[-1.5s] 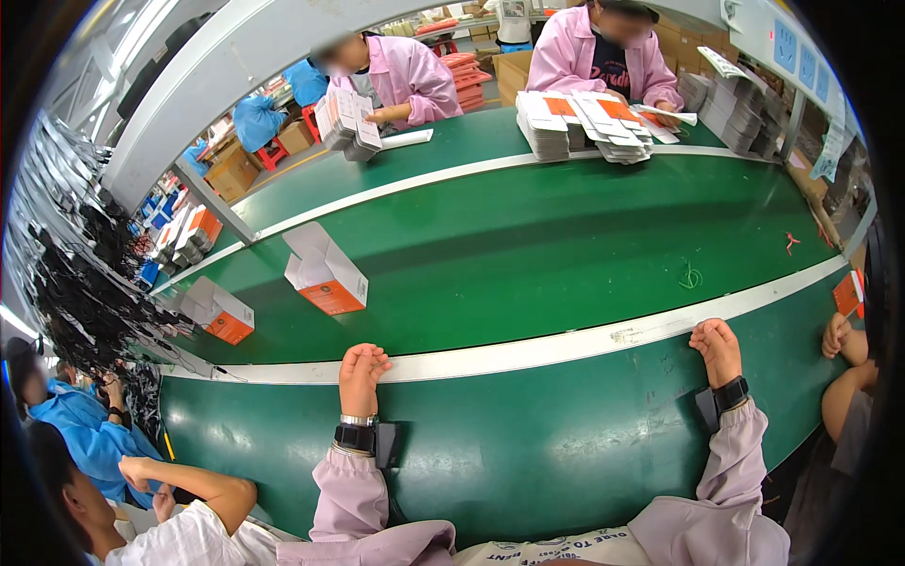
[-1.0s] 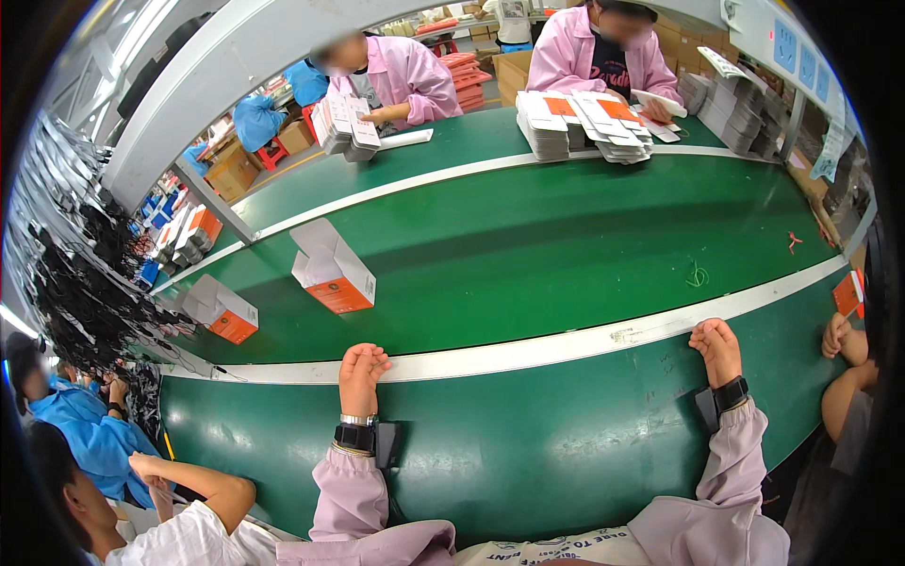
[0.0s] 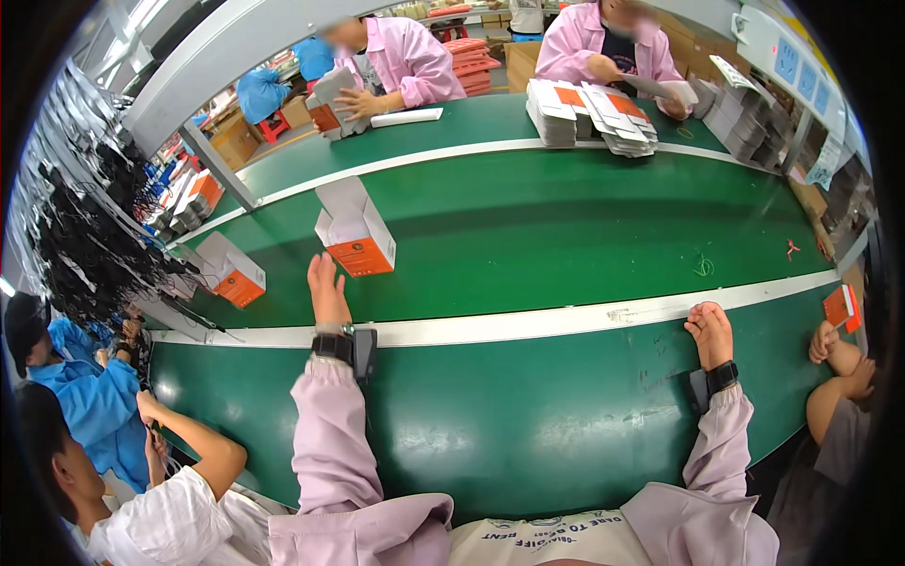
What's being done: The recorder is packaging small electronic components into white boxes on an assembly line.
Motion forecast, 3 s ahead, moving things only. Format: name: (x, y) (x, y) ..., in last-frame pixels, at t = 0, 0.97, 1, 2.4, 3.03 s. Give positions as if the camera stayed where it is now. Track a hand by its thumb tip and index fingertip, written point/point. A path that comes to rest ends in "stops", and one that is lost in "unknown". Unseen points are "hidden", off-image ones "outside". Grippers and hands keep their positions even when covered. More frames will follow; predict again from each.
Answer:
white and orange waist fan box: (356, 233) (551, 338) (556, 342) (567, 361) (699, 309)
left hand: (324, 262)/(318, 257) (511, 331)/(502, 304) (518, 338)/(507, 309) (531, 359)/(533, 338) (304, 310)/(311, 306)
right hand: (707, 307)/(703, 310) (576, 348)/(582, 301) (575, 355)/(584, 302) (560, 393)/(557, 378) (720, 306)/(731, 303)

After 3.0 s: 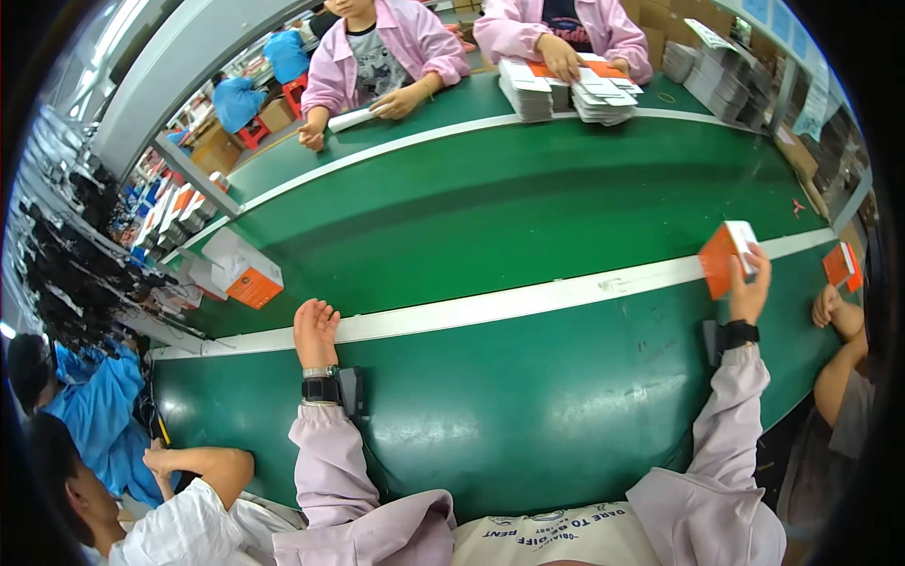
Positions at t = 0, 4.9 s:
right hand: (735, 261)/(745, 257) (693, 282)/(689, 286)

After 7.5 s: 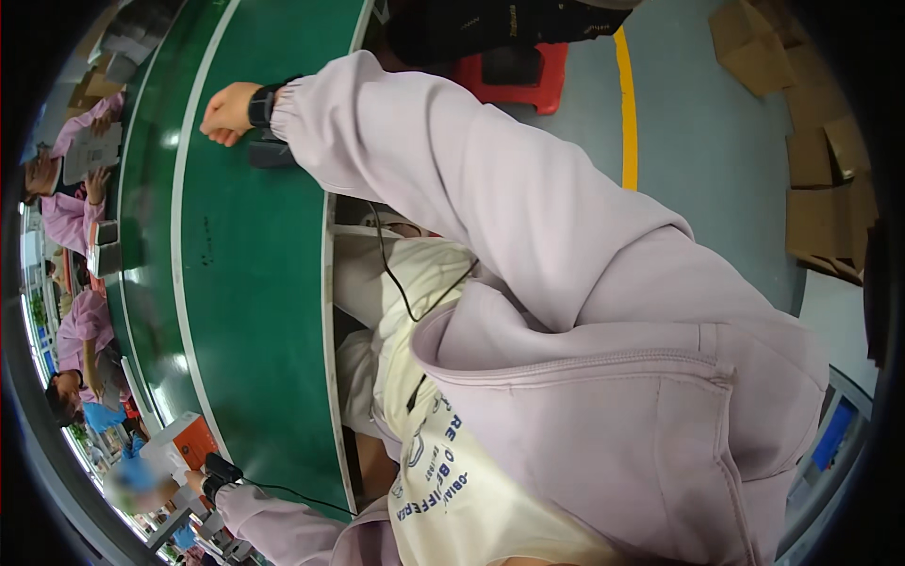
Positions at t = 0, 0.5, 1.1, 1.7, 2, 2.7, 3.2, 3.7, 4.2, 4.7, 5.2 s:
white and orange waist fan box: (184, 446) (186, 452) (206, 460) (208, 448) (181, 428) (172, 436) (173, 434) (155, 352) (129, 278) (120, 289) (120, 289)
white and orange waist fan box: (207, 512) (207, 512) (207, 512) (207, 512) (207, 512) (207, 512) (207, 512) (207, 512) (190, 491) (158, 429) (160, 444)
left hand: (180, 421)/(186, 411) (155, 422)/(160, 417) (199, 487)/(203, 476) (203, 501)/(193, 466) (193, 442)/(191, 415) (180, 432)/(184, 422) (182, 434)/(174, 417) (177, 465)/(181, 471) (199, 472)/(206, 497) (194, 424)/(184, 427) (182, 437)/(168, 423)
right hand: (199, 132)/(206, 133) (189, 126)/(196, 130) (178, 170)/(188, 168) (163, 283)/(168, 283) (181, 405)/(166, 384) (201, 433)/(177, 425) (205, 431)/(183, 435) (167, 332)/(151, 338) (131, 258)/(117, 253) (179, 399)/(164, 374) (176, 420)/(157, 403)

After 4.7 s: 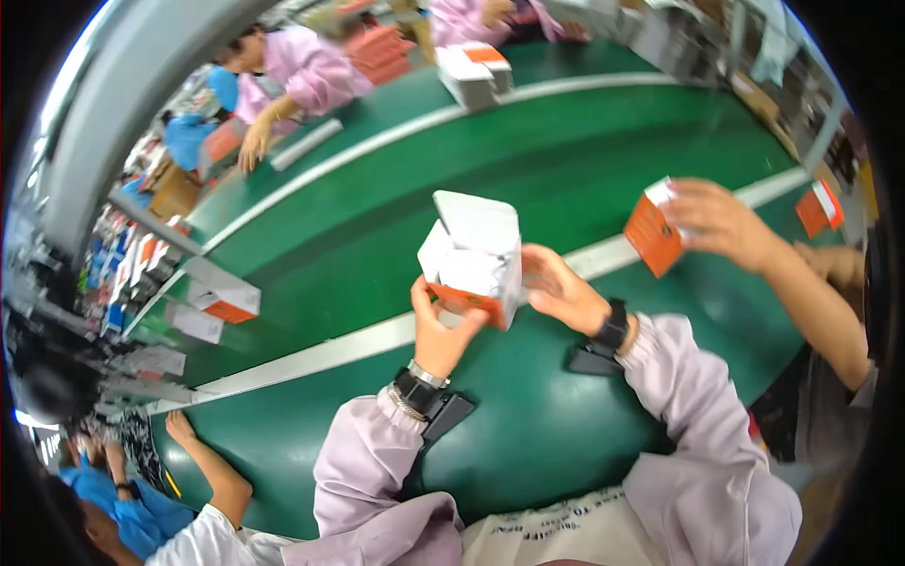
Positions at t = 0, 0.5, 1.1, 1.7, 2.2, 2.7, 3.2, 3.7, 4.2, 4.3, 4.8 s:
white and orange waist fan box: (472, 265) (515, 304) (505, 312) (499, 322) (490, 324) (587, 249) (625, 242) (675, 233) hidden hidden hidden
white and orange waist fan box: (223, 294) (223, 294) (223, 294) (223, 294) (223, 294) (223, 294) (243, 280) (426, 266) (528, 296) stops
left hand: (474, 304)/(433, 274) (476, 304)/(477, 274) (464, 321)/(477, 279) (473, 324)/(473, 286) (474, 331)/(470, 289) (290, 275)/(273, 282) (267, 281)/(235, 300) (450, 314)/(395, 282) (513, 339)/(469, 277) (517, 345)/(481, 285) (514, 344)/(500, 297)
right hand: (531, 294)/(523, 252) (536, 312)/(524, 268) (521, 334)/(513, 311) (521, 345)/(506, 324) (519, 350)/(499, 334) (613, 256)/(615, 238) (626, 268)/(634, 249) (513, 337)/(517, 282) (538, 302)/(562, 258) (538, 304)/(562, 263) (529, 322)/(536, 287)

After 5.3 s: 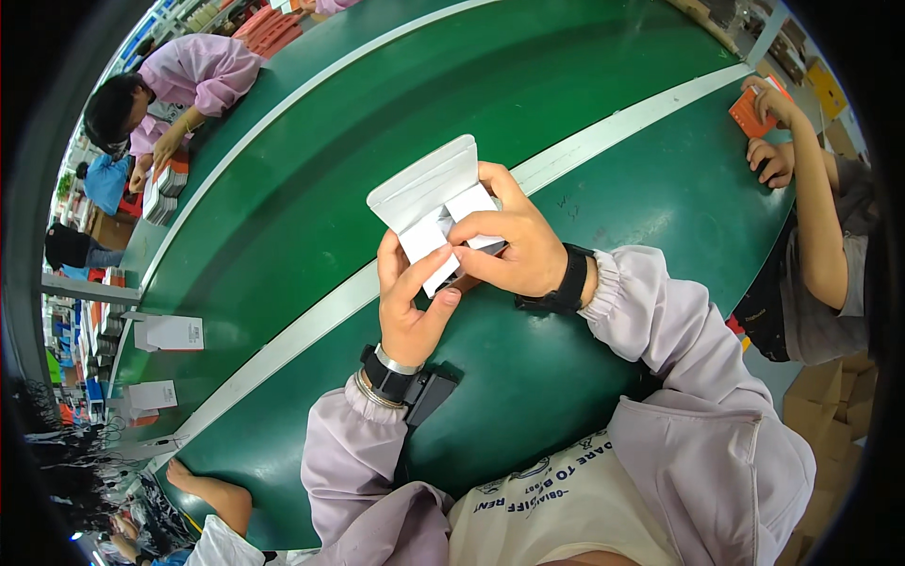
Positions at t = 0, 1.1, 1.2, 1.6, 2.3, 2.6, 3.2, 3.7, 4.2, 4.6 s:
white and orange waist fan box: (444, 231) (431, 226) (427, 228) (411, 248) (409, 250) (409, 254) (411, 249) (412, 250) (423, 252) (422, 258)
left hand: (456, 285)/(445, 246) (434, 264)/(445, 249) (430, 265)/(441, 250) (400, 270)/(393, 244) (417, 280)/(406, 256) (422, 292)/(386, 242) (431, 301)/(359, 247) (426, 276)/(375, 257) (443, 291)/(397, 252) (401, 277)/(407, 262)
right hand: (465, 251)/(457, 243) (468, 228)/(462, 157) (466, 229)/(458, 158) (451, 245)/(428, 180) (436, 275)/(418, 259) (437, 273)/(415, 248) (434, 229)/(424, 204) (432, 232)/(424, 210) (446, 276)/(434, 248) (445, 291)/(418, 266)

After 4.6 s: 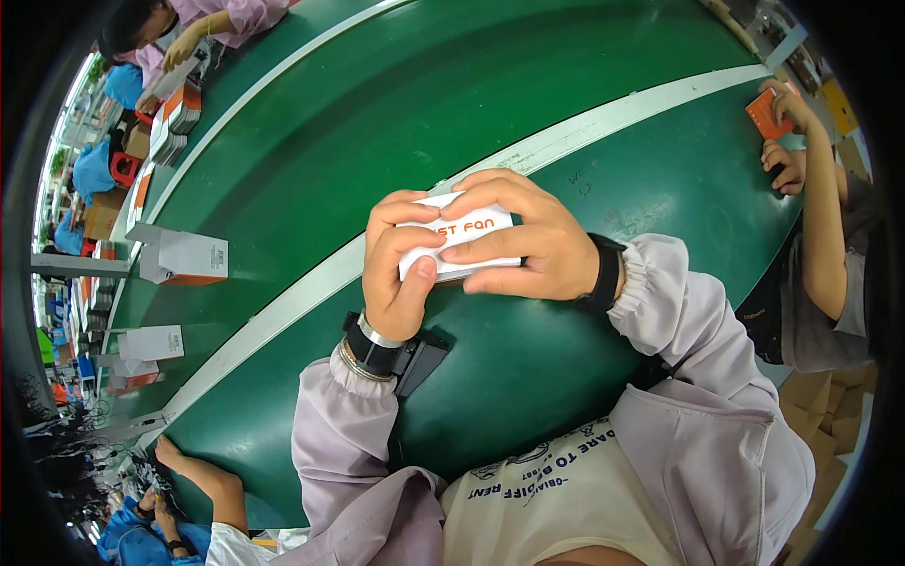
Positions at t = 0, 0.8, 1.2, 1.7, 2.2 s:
white and orange waist fan box: (458, 238) (466, 234) (522, 184) (607, 125) (607, 125)
white and orange waist fan box: (188, 258) (188, 258) (188, 258) (194, 246) (382, 237)
left hand: (434, 257)/(440, 240) (454, 275)/(446, 253) (274, 232)/(241, 237) (238, 239)/(192, 260) (388, 266)/(352, 230)
right hand: (481, 275)/(456, 248) (493, 276)/(471, 255) (549, 206)/(557, 191) (557, 209)/(566, 187) (458, 263)/(460, 204)

